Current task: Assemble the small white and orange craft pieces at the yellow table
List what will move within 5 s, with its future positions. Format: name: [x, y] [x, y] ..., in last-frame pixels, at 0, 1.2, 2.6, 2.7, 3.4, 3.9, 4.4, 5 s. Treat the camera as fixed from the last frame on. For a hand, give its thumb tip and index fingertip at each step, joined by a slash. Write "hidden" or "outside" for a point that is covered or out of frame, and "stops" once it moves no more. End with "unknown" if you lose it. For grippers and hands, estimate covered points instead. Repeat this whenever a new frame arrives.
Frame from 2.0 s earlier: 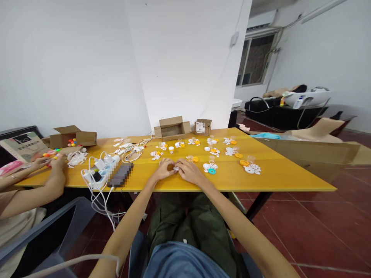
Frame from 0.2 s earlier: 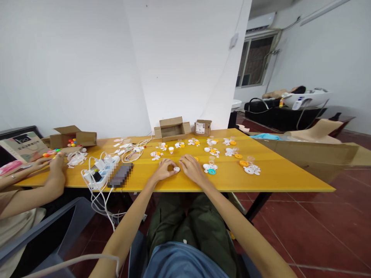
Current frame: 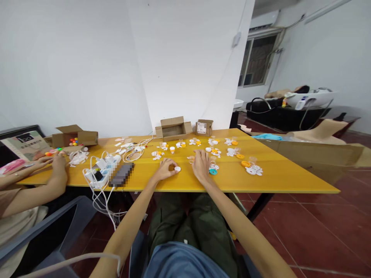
orange round plastic cap: [195, 159] [188, 155] [179, 163] [179, 164] [178, 166] stops
right hand: [194, 158]/[190, 153] [186, 157]/[183, 155] [177, 164]/[179, 167] [177, 164]/[178, 167] [177, 168]/[177, 169] [176, 170]/[175, 171] stops

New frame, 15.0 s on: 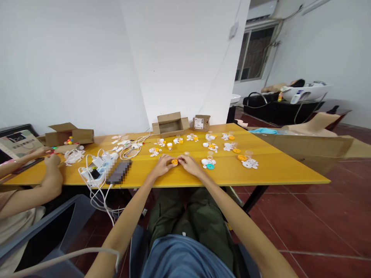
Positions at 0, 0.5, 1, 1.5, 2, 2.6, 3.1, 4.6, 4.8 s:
left hand: [176, 165]/[178, 162] [174, 163]/[176, 159] [173, 161]/[173, 158] stops
right hand: [177, 161]/[174, 162] [173, 159]/[173, 161] [172, 158]/[172, 158] [171, 157]/[171, 157] [171, 157]/[171, 157] [170, 156]/[172, 157] [169, 153]/[172, 156] stops

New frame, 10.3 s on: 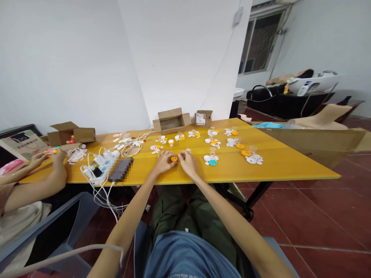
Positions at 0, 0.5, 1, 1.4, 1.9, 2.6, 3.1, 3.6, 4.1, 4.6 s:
left hand: [176, 163]/[177, 159] [166, 156]/[168, 154] [166, 157]/[169, 156] [166, 155]/[167, 155] [163, 154]/[165, 154] [167, 153]/[168, 153] [169, 157]/[172, 157] [169, 157]/[171, 157] stops
right hand: [177, 156]/[178, 155] [176, 156]/[177, 156] [176, 158]/[174, 156] [172, 163]/[168, 158] [166, 164]/[165, 159] [172, 159]/[166, 157] [186, 150]/[184, 151] [185, 153]/[181, 154] [182, 151]/[178, 151] [179, 154]/[177, 155]

